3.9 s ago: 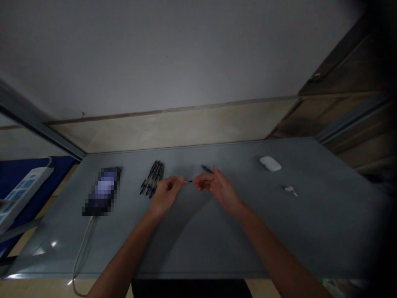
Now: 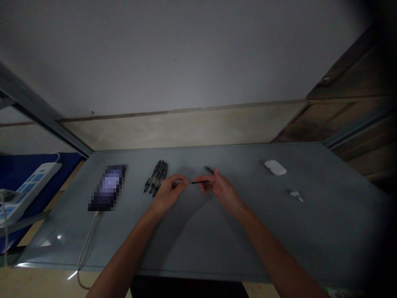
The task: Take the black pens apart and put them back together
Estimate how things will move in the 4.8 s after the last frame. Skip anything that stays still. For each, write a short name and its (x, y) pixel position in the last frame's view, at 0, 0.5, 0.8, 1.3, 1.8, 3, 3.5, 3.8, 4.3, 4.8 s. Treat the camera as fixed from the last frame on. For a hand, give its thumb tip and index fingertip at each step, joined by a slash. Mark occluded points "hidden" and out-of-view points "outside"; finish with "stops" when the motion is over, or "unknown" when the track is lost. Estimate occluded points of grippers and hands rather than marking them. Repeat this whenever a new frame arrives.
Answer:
left hand: (190, 180)/(188, 184) (190, 182)/(188, 184) (189, 179)/(188, 185) (189, 179)/(188, 185) (191, 182)/(188, 186) (195, 187)/(193, 188) (197, 189)/(196, 191) (195, 189)/(194, 190) (198, 192)/(196, 191) (189, 183)/(190, 182)
right hand: (214, 167)/(195, 181) (216, 166)/(197, 180) (216, 166)/(197, 182) (216, 166)/(196, 182) (215, 167)/(196, 181) (213, 168)/(195, 174) (222, 165)/(200, 170) (218, 168)/(196, 171) (204, 181)/(187, 176) (202, 186)/(191, 172)

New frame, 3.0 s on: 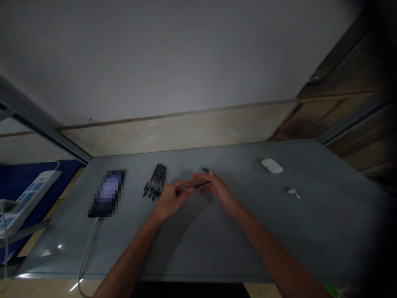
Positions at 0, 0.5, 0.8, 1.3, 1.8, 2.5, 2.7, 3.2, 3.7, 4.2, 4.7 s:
black pen section with ink refill: (194, 188) (196, 187) (194, 188) (191, 191) (185, 183) (187, 183) (188, 184) (189, 184) (186, 189) stops
black pen barrel: (207, 171) (207, 171) (207, 171) (207, 171) (207, 171) (210, 171) (208, 172) (205, 174) (198, 182) (199, 185) (201, 184)
right hand: (209, 169)/(192, 176) (218, 166)/(197, 171) (214, 168)/(193, 173) (201, 182)/(184, 178) (200, 187)/(188, 174) (209, 169)/(207, 169) (209, 169)/(205, 170) (206, 171)/(203, 173) (197, 181)/(194, 180) (194, 184)/(194, 189) (195, 185)/(203, 195)

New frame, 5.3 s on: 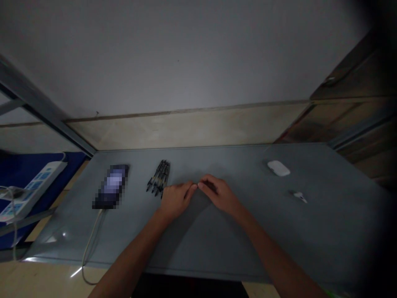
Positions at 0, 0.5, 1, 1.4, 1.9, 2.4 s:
right hand: (199, 182)/(203, 191) (198, 184)/(204, 193) (199, 183)/(203, 192) (200, 183)/(210, 195) (198, 183)/(204, 192) (199, 182)/(208, 194)

